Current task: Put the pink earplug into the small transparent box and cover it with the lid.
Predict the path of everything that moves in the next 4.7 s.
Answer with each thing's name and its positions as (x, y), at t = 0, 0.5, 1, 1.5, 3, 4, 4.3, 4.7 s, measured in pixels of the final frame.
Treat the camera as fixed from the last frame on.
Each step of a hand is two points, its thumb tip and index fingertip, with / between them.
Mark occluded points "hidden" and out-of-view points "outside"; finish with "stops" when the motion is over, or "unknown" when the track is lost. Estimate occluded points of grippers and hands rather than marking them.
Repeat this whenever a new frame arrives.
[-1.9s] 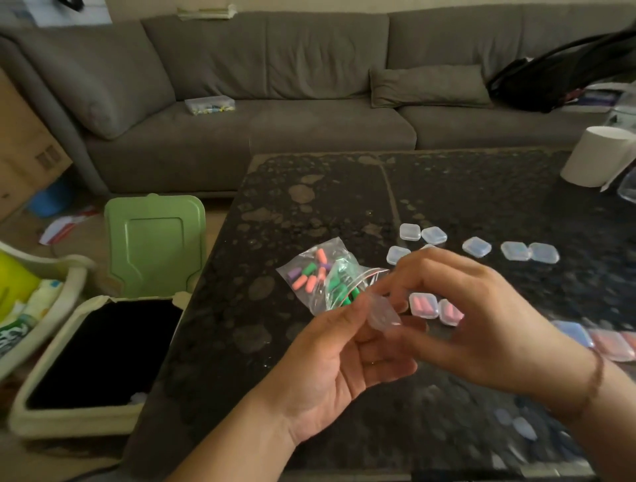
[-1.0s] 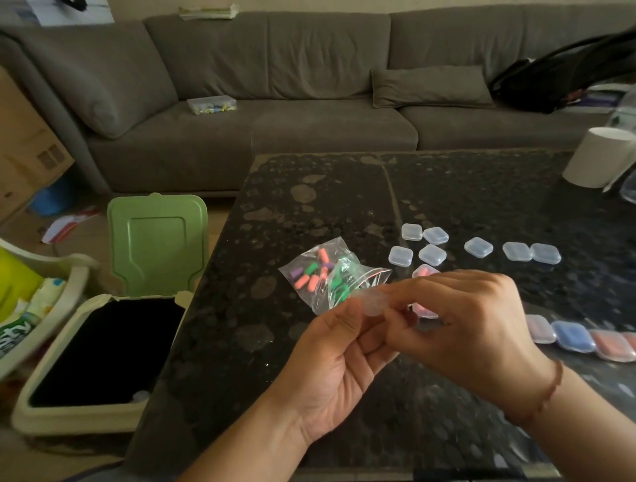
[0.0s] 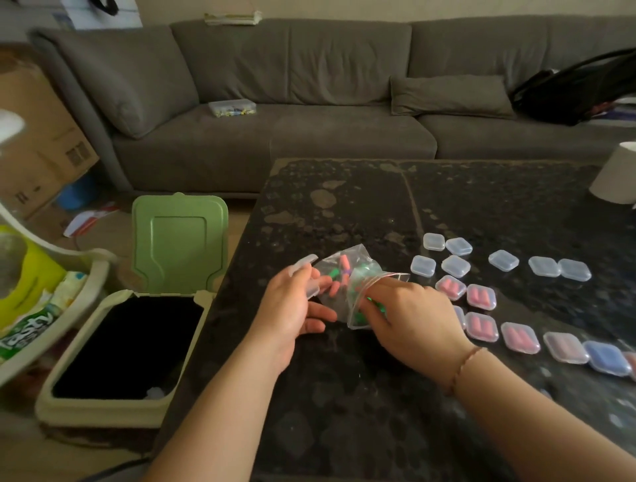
small transparent box: (309, 281) (304, 280) (301, 280) (302, 281) (342, 295) (316, 285) (282, 278) (287, 280)
clear plastic bag of earplugs: (356, 284) (339, 278) (337, 278) (337, 278) (341, 277) (341, 277) (341, 277) (324, 273)
pink earplug: hidden hidden hidden hidden (352, 280) (315, 293) (282, 285) (287, 286)
left hand: (307, 262)/(320, 270) (300, 258)/(320, 274) (299, 261)/(318, 275) (296, 259)/(317, 274) (339, 260)/(373, 276) (287, 257)/(340, 271) (247, 255)/(293, 262) (257, 256)/(299, 261)
right hand: (357, 294)/(361, 301) (338, 281)/(347, 282) (333, 294)/(365, 273) (328, 295)/(361, 269) (347, 291)/(364, 292) (377, 275)/(373, 273) (361, 296)/(353, 290) (343, 282)/(346, 287)

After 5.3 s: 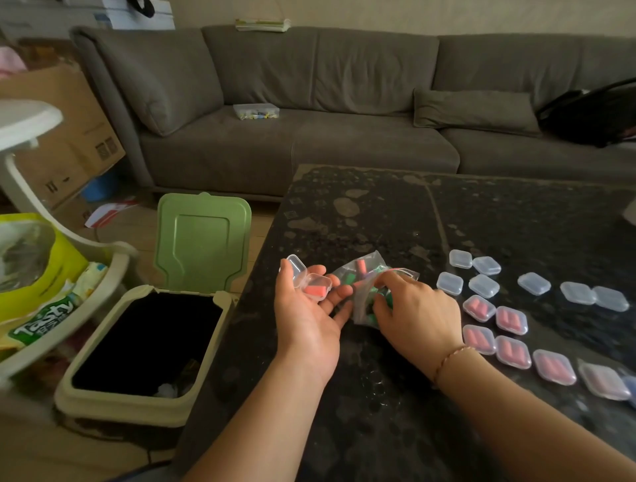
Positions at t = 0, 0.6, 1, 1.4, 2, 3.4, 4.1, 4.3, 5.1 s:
small transparent box: (315, 285) (314, 285) (313, 286) (313, 286) (320, 284) (397, 362) (394, 331) (398, 335) (549, 314)
clear plastic bag of earplugs: (366, 286) (367, 284) (364, 284) (361, 283) (377, 295) (373, 289) stops
pink earplug: (315, 291) (313, 290) (313, 291) (313, 290) (320, 289) (391, 360) (389, 333) (394, 337) (542, 314)
pink earplug: hidden hidden hidden hidden (375, 298) (403, 363) (398, 330) (402, 335) (553, 315)
left hand: (290, 260)/(330, 268) (288, 260)/(327, 267) (288, 258)/(327, 267) (289, 255)/(328, 266) (300, 253)/(334, 267) (409, 295)/(439, 352) (404, 315)/(414, 287) (410, 330)/(396, 273) (421, 319)/(432, 304)
right hand: (375, 289)/(375, 282) (366, 299)/(366, 284) (364, 275)/(369, 284) (352, 282)/(369, 277) (372, 292)/(382, 286) (416, 332)/(387, 326) (403, 361)/(400, 330) (406, 365)/(404, 334) (539, 326)/(543, 305)

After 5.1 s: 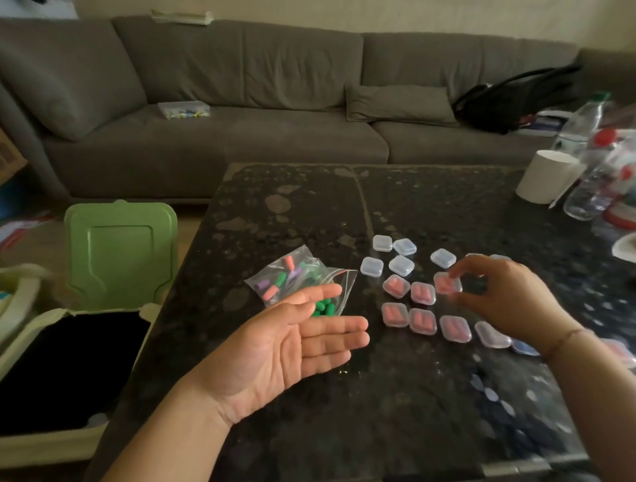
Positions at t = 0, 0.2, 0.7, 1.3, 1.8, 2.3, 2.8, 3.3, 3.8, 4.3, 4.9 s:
small transparent box: (475, 256) (475, 256) (475, 256) (342, 313) (333, 298) (330, 294) (238, 250) (263, 249) (260, 257) (250, 259) (267, 271)
clear plastic bag of earplugs: (301, 281) (301, 281) (301, 281) (301, 281) (301, 281) (301, 281) (301, 281) (296, 284) (289, 293) (291, 285) (300, 295)
left hand: (321, 303)/(343, 288) (329, 306)/(345, 290) (316, 281)/(354, 288) (347, 300)/(363, 308) (329, 296)/(348, 279) (319, 298)/(348, 285) (253, 241)/(254, 234) (280, 253)/(266, 238) (282, 259)/(276, 253) (290, 265)/(276, 264) (291, 284)/(286, 278)
right hand: (443, 295)/(445, 276) (449, 299)/(450, 281) (478, 276)/(475, 240) (346, 330)/(349, 298) (346, 299)/(350, 300) (345, 295)/(348, 296) (341, 312)/(332, 311) (306, 285)/(307, 292) (300, 290)/(300, 291) (298, 288)/(296, 259) (305, 288)/(317, 280)

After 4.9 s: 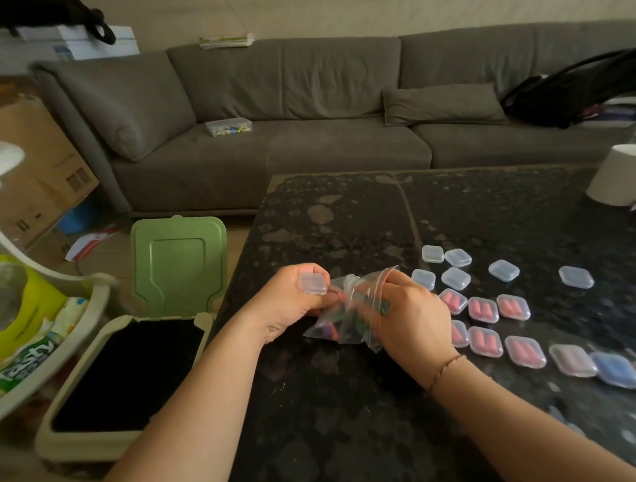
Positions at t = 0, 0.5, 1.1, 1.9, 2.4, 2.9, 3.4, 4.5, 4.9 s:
small transparent box: (312, 283) (298, 274) (304, 303) (352, 310) (301, 290) (294, 297) (285, 298) (282, 300) (278, 300)
clear plastic bag of earplugs: (350, 311) (357, 310) (374, 318) (374, 318) (374, 318) (357, 314) (341, 314) (343, 316) (349, 316)
pink earplug: hidden (363, 296) (439, 284) (354, 312) (295, 296) (289, 302) (285, 297) (282, 298) (275, 304)
pink earplug: hidden hidden hidden hidden hidden hidden hidden (336, 332) (355, 318)
left hand: (339, 298)/(334, 292) (325, 281)/(322, 279) (293, 259)/(327, 288) (330, 277)/(375, 291) (268, 254)/(310, 273) (276, 264)/(308, 280) (269, 266)/(299, 284) (266, 271)/(296, 285) (257, 272)/(291, 286)
right hand: (354, 303)/(365, 294) (363, 297)/(371, 291) (436, 285)/(442, 287) (352, 319)/(354, 316) (427, 298)/(426, 309) (358, 310)/(373, 317) (336, 317)/(347, 317) (329, 327)/(341, 312) (350, 315)/(358, 310)

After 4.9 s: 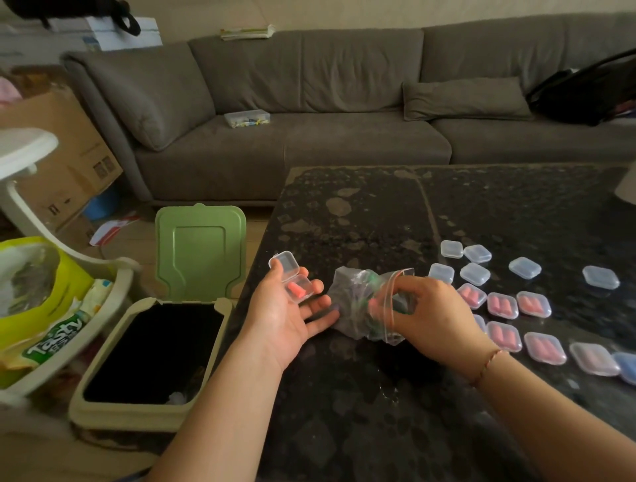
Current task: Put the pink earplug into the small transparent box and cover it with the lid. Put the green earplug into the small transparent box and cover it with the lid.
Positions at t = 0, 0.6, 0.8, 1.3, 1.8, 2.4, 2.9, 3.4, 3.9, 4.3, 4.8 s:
small transparent box: (299, 287) (355, 296) (372, 306) (374, 311) (378, 318) (386, 318) (396, 287) (442, 316) (581, 301) (569, 310) (569, 310)
small transparent box: (600, 277) (600, 277) (600, 277) (600, 277) (600, 277) (600, 277) (600, 277) (600, 277) (600, 277) (600, 277) (522, 271)
pink earplug: (296, 290) (348, 301) (363, 309) (368, 313) (369, 320) (380, 321) (388, 287) (437, 319) (576, 300) (565, 309) (565, 309)
pink earplug: (374, 307) (414, 279) (405, 287) (382, 309) (382, 318) (391, 320) (400, 287) (446, 320) (586, 302) (574, 310) (574, 310)
left hand: (279, 259)/(311, 274) (327, 258)/(375, 276) (346, 264)/(394, 282) (348, 266)/(402, 286) (366, 274)/(406, 293) (393, 302)/(394, 267) (395, 289)/(388, 253) (449, 323)/(442, 276) (480, 350)/(480, 314) (499, 365)/(504, 346) (472, 307)/(481, 304)
right hand: (369, 304)/(377, 300) (409, 290)/(409, 265) (400, 299)/(404, 271) (382, 320)/(376, 308) (381, 330)/(387, 258) (388, 337)/(389, 306) (402, 298)/(404, 263) (438, 336)/(435, 285) (577, 306)/(580, 295) (598, 288)/(586, 257) (515, 279)/(515, 248)

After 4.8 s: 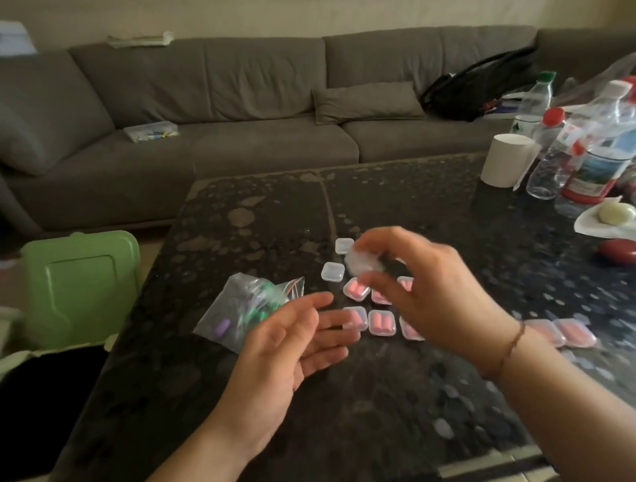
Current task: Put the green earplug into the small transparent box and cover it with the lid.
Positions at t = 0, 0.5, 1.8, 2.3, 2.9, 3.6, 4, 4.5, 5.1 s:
small transparent box: (364, 263) (283, 306) (287, 315) (212, 311) (241, 333) (213, 310) (208, 310) (252, 325) (266, 334)
clear plastic bag of earplugs: (247, 311) (247, 311) (247, 311) (247, 311) (247, 311) (247, 311) (272, 319) (220, 316) (220, 316)
green earplug: hidden hidden hidden hidden (282, 302) (220, 310) (202, 315) (244, 328) (259, 335)
green earplug: hidden hidden hidden hidden hidden hidden (295, 326) (280, 312) (273, 332)
left hand: (318, 305)/(337, 300) (282, 301)/(289, 284) (283, 312)/(306, 291) (203, 281)/(235, 285) (248, 294)/(276, 314) (200, 275)/(243, 286) (189, 278)/(233, 279) (236, 290)/(280, 296) (255, 289)/(299, 306)
right hand: (361, 271)/(356, 243) (287, 326)/(286, 285) (293, 291)/(299, 286) (277, 312)/(276, 308) (295, 295)/(290, 290) (300, 271)/(302, 275) (281, 323)/(281, 310) (292, 298)/(267, 306) (276, 307)/(271, 267)

